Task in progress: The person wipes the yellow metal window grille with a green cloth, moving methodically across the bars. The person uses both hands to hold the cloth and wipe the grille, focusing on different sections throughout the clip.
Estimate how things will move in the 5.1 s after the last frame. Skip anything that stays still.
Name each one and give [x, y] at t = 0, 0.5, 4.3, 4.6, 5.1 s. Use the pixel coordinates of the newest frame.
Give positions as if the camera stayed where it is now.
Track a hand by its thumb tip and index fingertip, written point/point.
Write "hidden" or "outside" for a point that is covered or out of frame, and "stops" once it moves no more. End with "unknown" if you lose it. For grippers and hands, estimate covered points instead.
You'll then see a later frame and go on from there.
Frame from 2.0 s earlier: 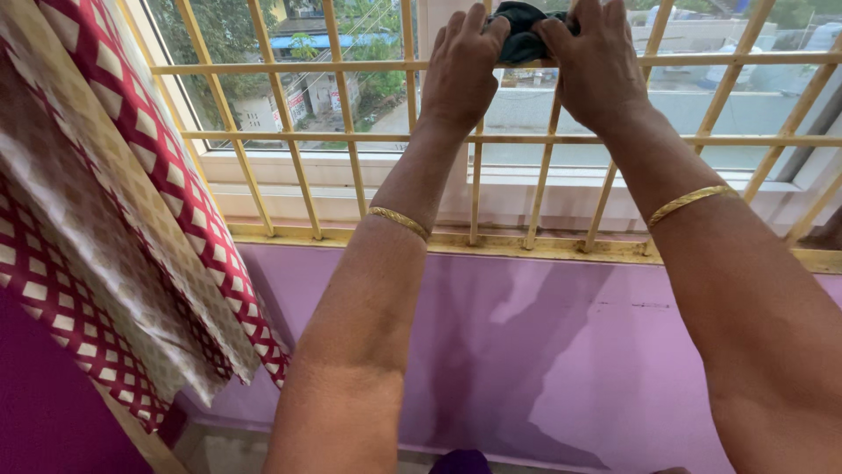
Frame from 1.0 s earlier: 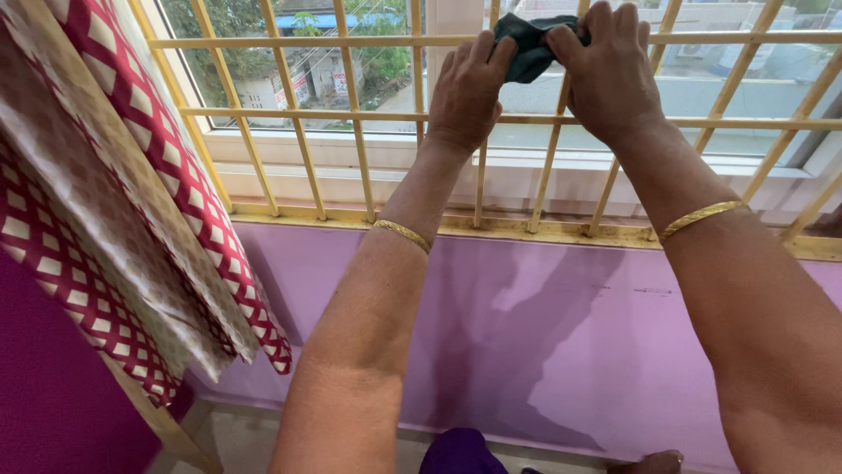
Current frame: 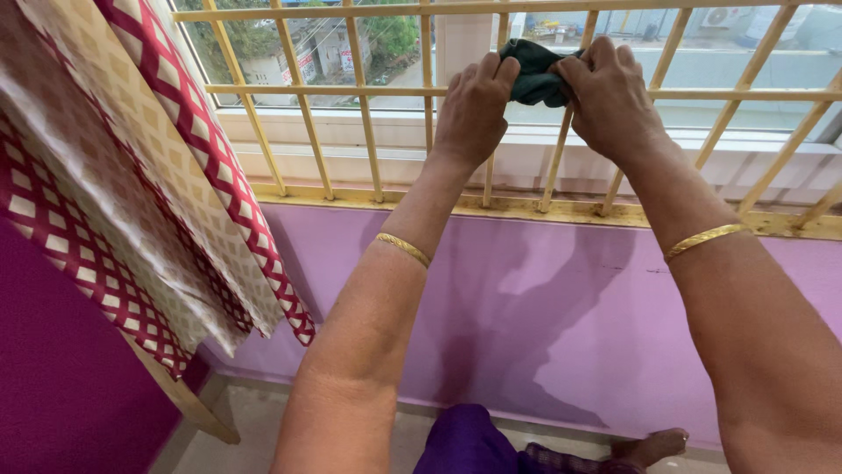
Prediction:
dark green cloth: [537, 72] [533, 95] outside outside outside
left hand: [490, 100]/[511, 74] [491, 125]/[509, 101] outside outside outside
right hand: [568, 92]/[557, 70] [575, 109]/[556, 102] outside outside outside

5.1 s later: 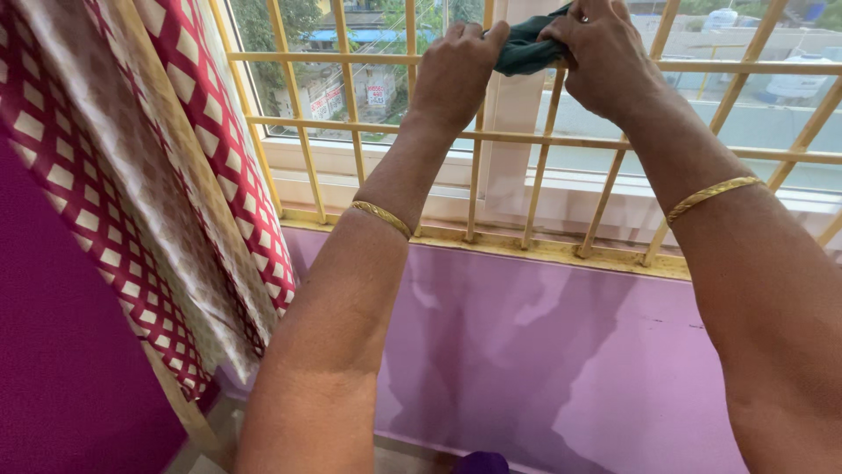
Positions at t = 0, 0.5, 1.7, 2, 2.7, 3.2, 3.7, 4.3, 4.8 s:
dark green cloth: [528, 45] [515, 45] [513, 101] [513, 103] [508, 121] [510, 128] [510, 167] [502, 217] [493, 237]
left hand: [479, 49]/[495, 28] [482, 69]/[486, 30] [473, 115]/[488, 95] [473, 116]/[490, 103] [469, 140]/[484, 118] [469, 141]/[482, 130] [476, 169]/[482, 166] [467, 225]/[475, 218] [458, 238]/[472, 231]
right hand: [560, 53]/[548, 39] [542, 66]/[536, 46] [548, 118]/[540, 115] [540, 126]/[535, 114] [539, 138]/[533, 132] [554, 151]/[538, 148] [551, 193]/[533, 183] [533, 241]/[523, 232] [529, 252]/[516, 244]

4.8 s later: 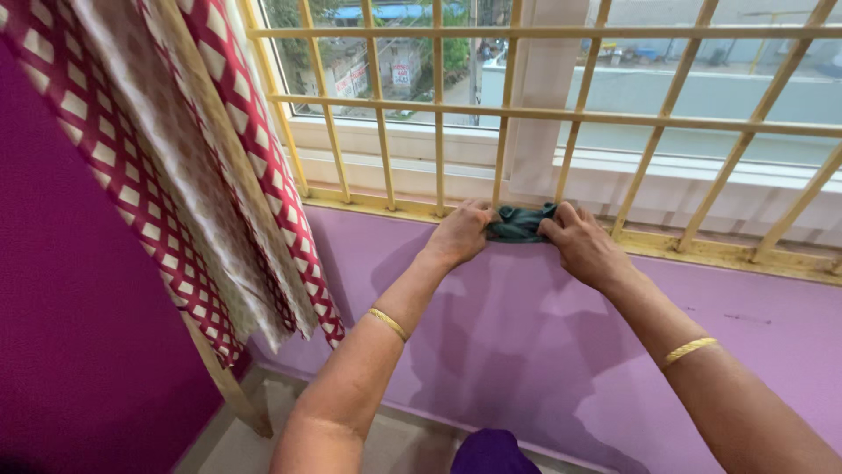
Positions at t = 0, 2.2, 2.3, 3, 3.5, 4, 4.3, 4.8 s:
dark green cloth: [518, 224] outside outside [457, 15] [463, 17] [477, 26] [474, 73] [472, 93]
left hand: [483, 225]/[498, 218] outside outside [428, 34]/[429, 6] [437, 38]/[439, 17] [435, 60]/[440, 43] [432, 91]/[443, 77] [436, 101]/[444, 90]

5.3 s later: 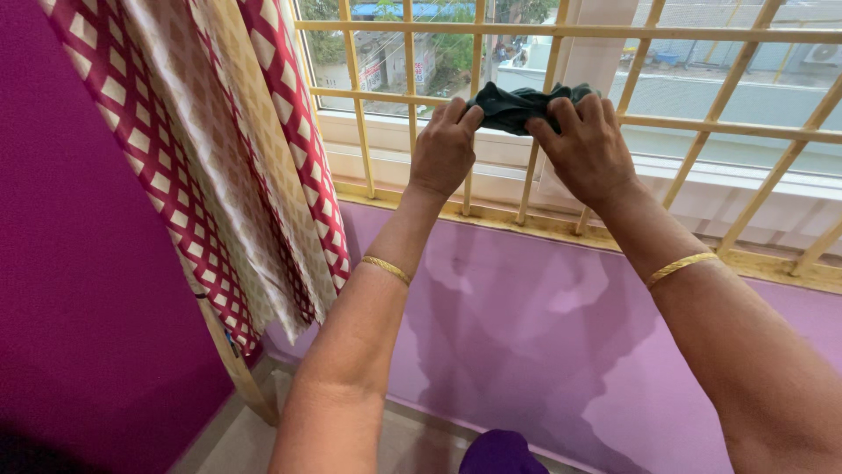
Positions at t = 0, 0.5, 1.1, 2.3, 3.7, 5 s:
dark green cloth: [513, 108] [506, 162] [487, 217] outside [409, 23] [429, 140]
left hand: [473, 125]/[478, 115] [468, 169]/[472, 167] [454, 225]/[463, 219] outside [385, 33]/[378, 22] [396, 148]/[400, 142]
right hand: [548, 134]/[534, 125] [541, 188]/[524, 175] [519, 240]/[508, 229] outside [455, 51]/[440, 44] [460, 158]/[449, 149]

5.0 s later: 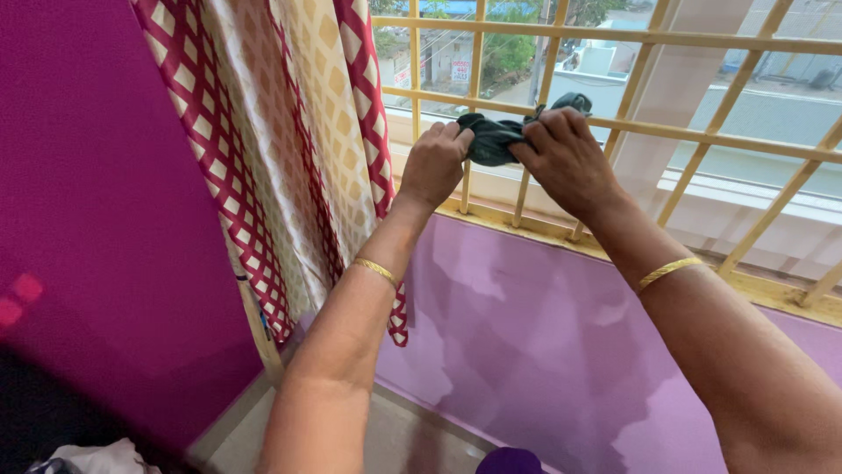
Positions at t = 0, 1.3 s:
dark green cloth: [495, 138] [586, 125]
left hand: [459, 145]/[464, 139] [539, 122]/[552, 103]
right hand: [527, 158]/[516, 148] [654, 120]/[624, 98]

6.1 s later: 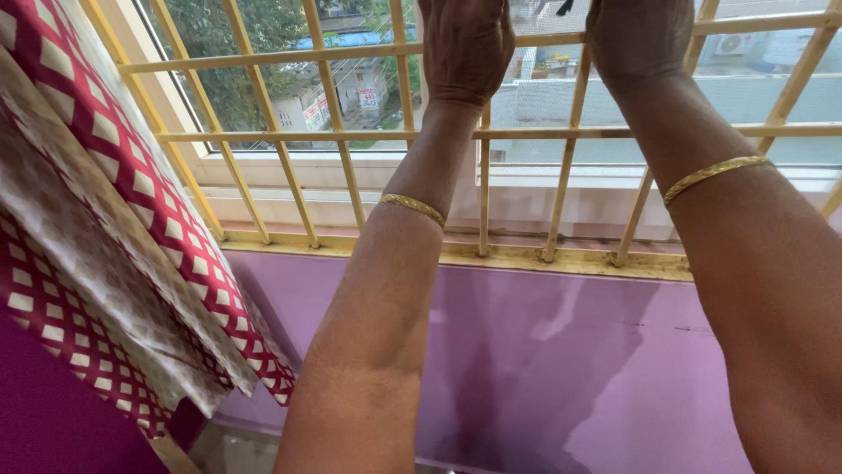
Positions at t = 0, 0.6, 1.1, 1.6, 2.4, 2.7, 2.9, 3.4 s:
dark green cloth: hidden [548, 8] outside [551, 16] [528, 90] [535, 94] [533, 94] [546, 99]

